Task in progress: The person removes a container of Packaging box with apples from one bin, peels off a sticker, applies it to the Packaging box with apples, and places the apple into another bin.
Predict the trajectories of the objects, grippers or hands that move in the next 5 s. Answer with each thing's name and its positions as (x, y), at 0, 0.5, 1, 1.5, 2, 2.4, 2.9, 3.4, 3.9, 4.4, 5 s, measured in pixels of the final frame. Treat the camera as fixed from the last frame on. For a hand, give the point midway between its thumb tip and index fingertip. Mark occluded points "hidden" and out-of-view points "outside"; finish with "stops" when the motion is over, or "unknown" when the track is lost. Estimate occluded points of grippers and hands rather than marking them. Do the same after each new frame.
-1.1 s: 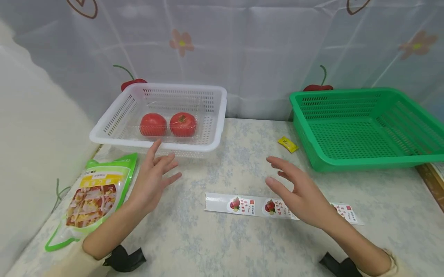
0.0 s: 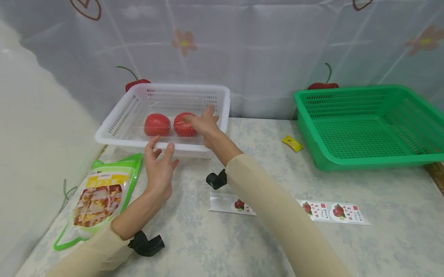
clear plastic box with two apples: (173, 119) (169, 120) (167, 121) (165, 115) (181, 101) (219, 111) (258, 132) (277, 154) (273, 167) (263, 160) (263, 157)
right hand: (203, 110) (193, 121) (192, 122) (189, 119) (219, 107) (263, 119) (309, 140) (330, 161) (317, 173) (306, 163) (309, 157)

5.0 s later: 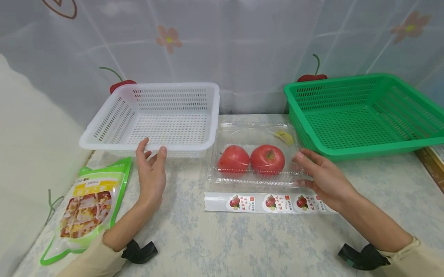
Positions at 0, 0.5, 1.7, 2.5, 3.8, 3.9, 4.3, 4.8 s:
left hand: (157, 143) (157, 143) (209, 192) (216, 201) (219, 203) stops
right hand: (301, 151) (306, 158) (258, 205) (233, 205) (237, 208) (237, 206) (236, 208) (237, 211)

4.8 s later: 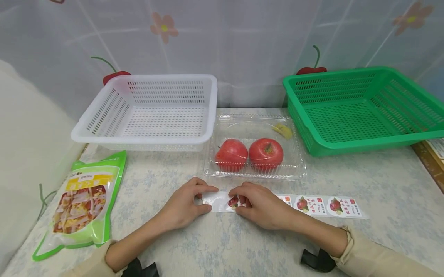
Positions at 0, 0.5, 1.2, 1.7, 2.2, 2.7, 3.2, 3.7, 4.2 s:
apple label sticker: (237, 202) (239, 205) (250, 207) (260, 206) (263, 210) (259, 162) (251, 138) stops
left hand: (217, 199) (216, 201) (216, 201) (216, 201) (216, 200) (205, 181) (207, 160) (215, 156) (218, 154)
right hand: (235, 206) (241, 208) (253, 209) (262, 207) (265, 204) (265, 159) (258, 135) (255, 139) (255, 135)

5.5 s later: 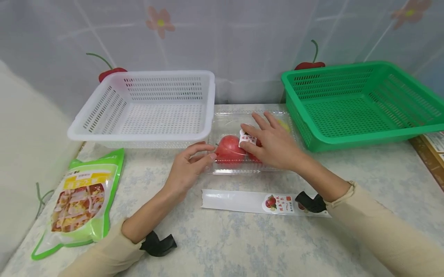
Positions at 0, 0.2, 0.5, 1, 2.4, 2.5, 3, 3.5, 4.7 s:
right hand: (245, 136) (247, 135) (251, 135) (249, 136) (253, 135) (253, 136) (251, 132) (255, 138) (244, 154)

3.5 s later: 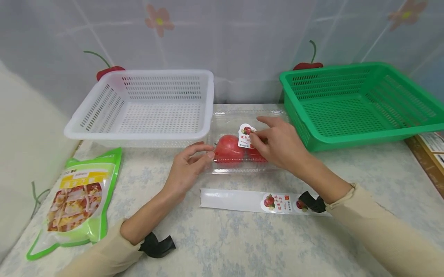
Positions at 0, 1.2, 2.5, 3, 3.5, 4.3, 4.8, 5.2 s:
left hand: (215, 153) (216, 154) (216, 154) (216, 154) (216, 153) (220, 151) (222, 147) (225, 146)
right hand: (253, 138) (242, 154) (250, 155) (248, 141) (251, 136) (308, 116) (416, 113) (398, 120)

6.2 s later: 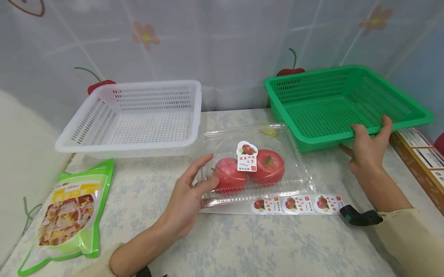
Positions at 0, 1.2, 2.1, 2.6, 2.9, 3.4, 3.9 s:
clear plastic box with two apples: (251, 163) (257, 119) (335, 94) (331, 105) (331, 106) (333, 107) (329, 109)
apple label sticker: (247, 156) (249, 111) (333, 83) (331, 97) (327, 97) (325, 101) (328, 103)
left hand: (217, 166) (220, 125) (315, 89) (318, 98) (322, 97) (322, 94) (283, 90)

